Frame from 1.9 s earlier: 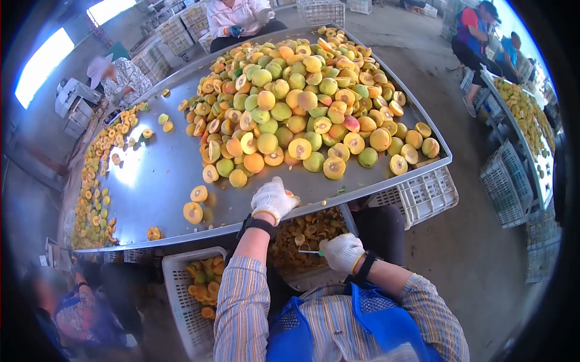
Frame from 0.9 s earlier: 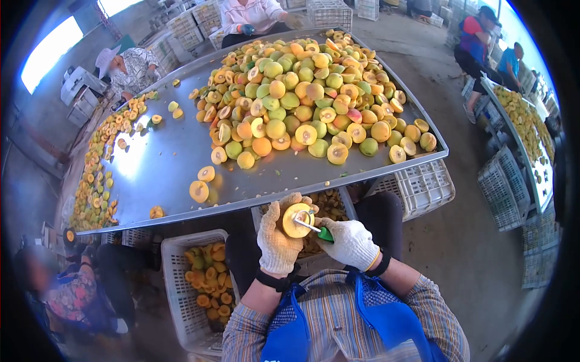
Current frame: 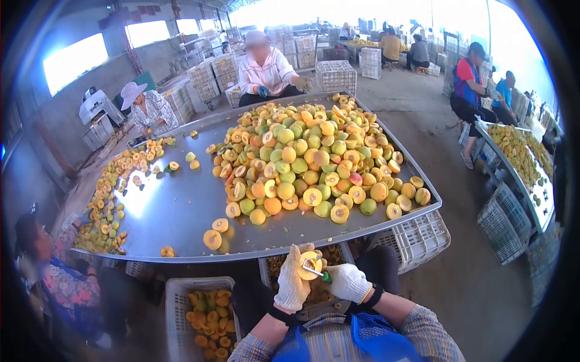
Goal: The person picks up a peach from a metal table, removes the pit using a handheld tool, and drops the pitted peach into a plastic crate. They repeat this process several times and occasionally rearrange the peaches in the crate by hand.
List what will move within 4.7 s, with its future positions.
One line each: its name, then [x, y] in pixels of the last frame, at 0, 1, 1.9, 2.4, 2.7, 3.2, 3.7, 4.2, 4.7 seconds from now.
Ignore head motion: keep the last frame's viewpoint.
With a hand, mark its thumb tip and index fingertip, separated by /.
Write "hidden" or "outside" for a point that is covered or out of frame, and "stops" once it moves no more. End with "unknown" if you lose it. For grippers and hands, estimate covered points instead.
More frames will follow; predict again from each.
green-handled pitting tool: [323, 275] [317, 285] [318, 281] [318, 294] [315, 293] [325, 264] stops
left hand: [287, 248]/[312, 251] [288, 240]/[311, 254] [269, 236]/[261, 224] [343, 220]/[348, 207] [305, 236]/[303, 221] [310, 147]/[300, 138] [310, 180]/[305, 171] [327, 199]/[320, 195] [341, 227]/[335, 216]
right hand: [323, 283]/[324, 276] [309, 297]/[312, 295] [322, 284]/[324, 282] [320, 295]/[323, 294] [319, 294]/[320, 290] [330, 265]/[323, 261] [327, 268]/[325, 266] [331, 267]/[333, 266] [329, 273]/[330, 267]

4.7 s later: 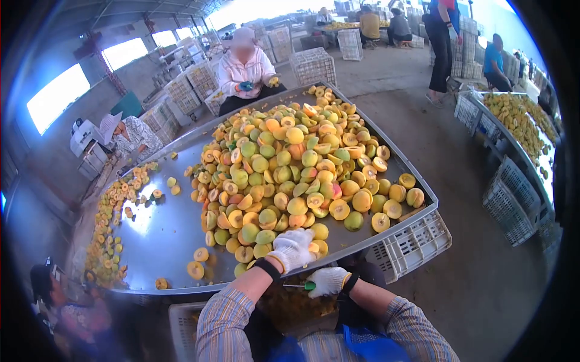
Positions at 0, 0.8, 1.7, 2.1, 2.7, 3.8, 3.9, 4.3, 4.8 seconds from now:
green-handled pitting tool: [305, 286] [289, 321] [301, 310] [302, 314] [292, 322] [295, 311] [293, 311] [292, 312] [296, 309]
yellow peach half: [316, 248] [231, 301] [293, 294] [293, 297] [288, 300] hidden hidden hidden hidden
yellow-green peach half: [242, 270] [242, 270] [242, 270] [242, 270] [242, 270] [225, 267] [210, 272] [220, 279] [255, 298]
left hand: [315, 252]/[308, 240] [197, 303]/[217, 304] [252, 288]/[277, 287] [254, 283]/[279, 291] [246, 286]/[267, 299] [218, 264]/[221, 255] [196, 272]/[208, 260] [197, 271]/[218, 261] [227, 286]/[251, 281]
right hand: [311, 296]/[314, 288] [285, 337]/[284, 315] [297, 316]/[300, 312] [297, 321]/[300, 318] [287, 343]/[285, 341] [296, 321]/[297, 309] [291, 322]/[294, 311] [288, 323]/[290, 309] [298, 316]/[293, 300]

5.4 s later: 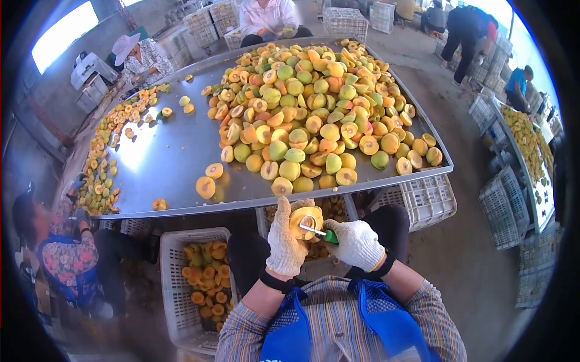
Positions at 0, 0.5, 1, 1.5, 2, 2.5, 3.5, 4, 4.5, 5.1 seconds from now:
green-handled pitting tool: [325, 234] [329, 238] [346, 225] [336, 214] [335, 218] [329, 229] [333, 237] [329, 248] [325, 249] [318, 255]
yellow-green peach half: [305, 223] [314, 227] [295, 222] [324, 227] [324, 229] [293, 221] [316, 225] [320, 234] [317, 234] [308, 239]
left hand: [277, 200]/[306, 204] [297, 205]/[318, 218] [274, 207]/[293, 204] [303, 219]/[317, 205] [304, 216]/[322, 213] [268, 207]/[287, 203] [289, 206]/[315, 206] [296, 208]/[319, 214] [301, 203]/[319, 218] [298, 210]/[313, 232]
right hand: [323, 243]/[324, 227] [332, 246]/[329, 241] [327, 232]/[325, 226] [324, 215]/[312, 222] [321, 241]/[318, 228] [331, 239]/[330, 214] [336, 246]/[334, 230] [319, 267]/[327, 251] [322, 262]/[324, 254] [315, 263]/[321, 261]

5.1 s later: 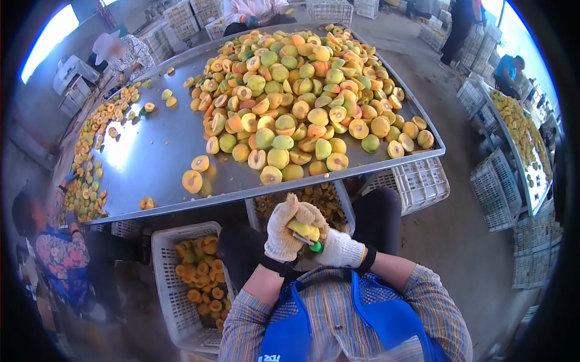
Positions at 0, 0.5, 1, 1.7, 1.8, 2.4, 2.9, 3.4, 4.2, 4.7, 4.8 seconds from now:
green-handled pitting tool: [313, 244] [313, 226] [326, 216] [316, 222] [318, 226] [322, 229] [319, 237] [320, 213] [311, 214] [316, 232] [317, 234]
yellow-green peach half: [304, 230] [243, 217] hidden hidden hidden hidden hidden hidden hidden hidden hidden
yellow peach half: [271, 176] [271, 176] [275, 172] [290, 208] [296, 212] [312, 217] [312, 220] [201, 224] hidden hidden hidden
yellow peach half: [277, 158] [277, 158] [277, 158] [277, 158] [277, 158] [277, 158] [277, 158] [277, 158] [270, 189] [298, 217] [302, 219]
left hand: [290, 199]/[307, 221] [222, 196]/[238, 200] [282, 170]/[263, 160] [259, 185]/[293, 187] [264, 189]/[298, 191] [294, 190]/[315, 202] [308, 186]/[320, 205] [212, 212]/[203, 211] [244, 174]/[266, 168] [266, 198]/[298, 196] [271, 195]/[303, 200]
right hand: [311, 253]/[316, 250] [315, 238]/[322, 235] [324, 228]/[329, 220] [315, 231]/[311, 214] [314, 235]/[311, 222] [321, 233]/[319, 228] [318, 251]/[319, 246] [324, 222]/[326, 214] [306, 224]/[307, 210] [311, 239]/[314, 232] [314, 240]/[315, 234]

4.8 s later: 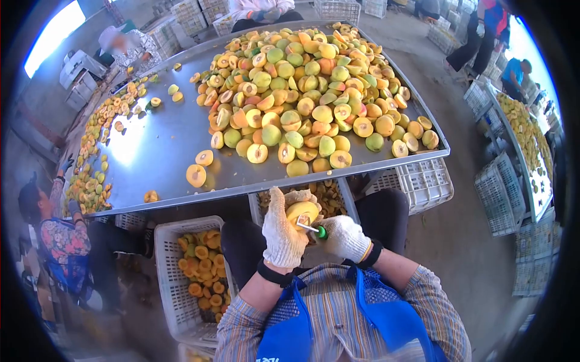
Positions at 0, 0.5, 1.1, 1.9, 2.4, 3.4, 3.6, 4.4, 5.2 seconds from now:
green-handled pitting tool: [318, 231] [307, 239] [314, 228] [314, 220] [312, 211] [323, 228] [324, 225] [318, 240] [311, 232]
yellow peach half: [302, 214] [286, 205] hidden hidden hidden hidden hidden hidden hidden
yellow peach half: [297, 168] [297, 168] [302, 165] [284, 201] [301, 210] [298, 207] [303, 211] [308, 217] [249, 211]
left hand: [272, 190]/[304, 196] [254, 185]/[283, 189] [312, 169]/[295, 164] [259, 190]/[281, 180] [295, 198]/[302, 188] [267, 192]/[296, 185] [274, 195]/[302, 188] [293, 192]/[313, 199] [230, 193]/[247, 197]
right hand: [315, 237]/[316, 230] [305, 256]/[304, 254] [320, 232]/[321, 226] [309, 231]/[311, 219] [318, 212]/[310, 191] [318, 236]/[319, 223] [320, 234]/[321, 221] [314, 253]/[309, 244] [310, 251]/[306, 242]

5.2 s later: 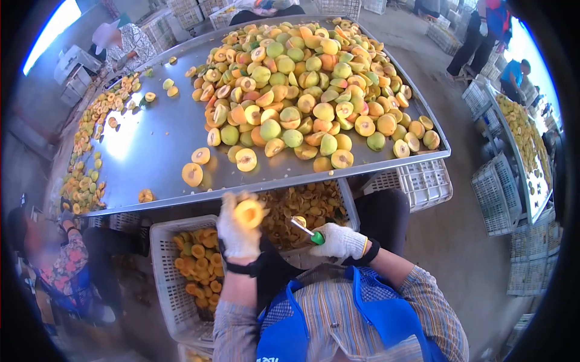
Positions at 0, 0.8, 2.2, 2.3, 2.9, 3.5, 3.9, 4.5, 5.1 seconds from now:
green-handled pitting tool: [313, 234] [319, 231] [324, 231] [325, 229] [322, 245] [316, 240] [316, 237] [314, 231] [314, 211]
orange peach half: [323, 165] [302, 163] [310, 225] [310, 220] [307, 231] [305, 224] [301, 220] [304, 217] hidden
left hand: [229, 195]/[247, 198] [309, 164]/[296, 165] [289, 198]/[316, 207] [287, 196]/[314, 203] [284, 196]/[313, 212] [298, 192]/[318, 211] [276, 192]/[309, 206] [267, 182]/[295, 209] [228, 165]/[213, 158]
right hand: [312, 254]/[307, 244] [326, 235]/[324, 229] [327, 238]/[321, 228] [327, 235]/[323, 224] [321, 257]/[318, 251] [314, 249]/[314, 247] [310, 252]/[314, 247] [318, 238]/[319, 233] [319, 217]/[325, 213]

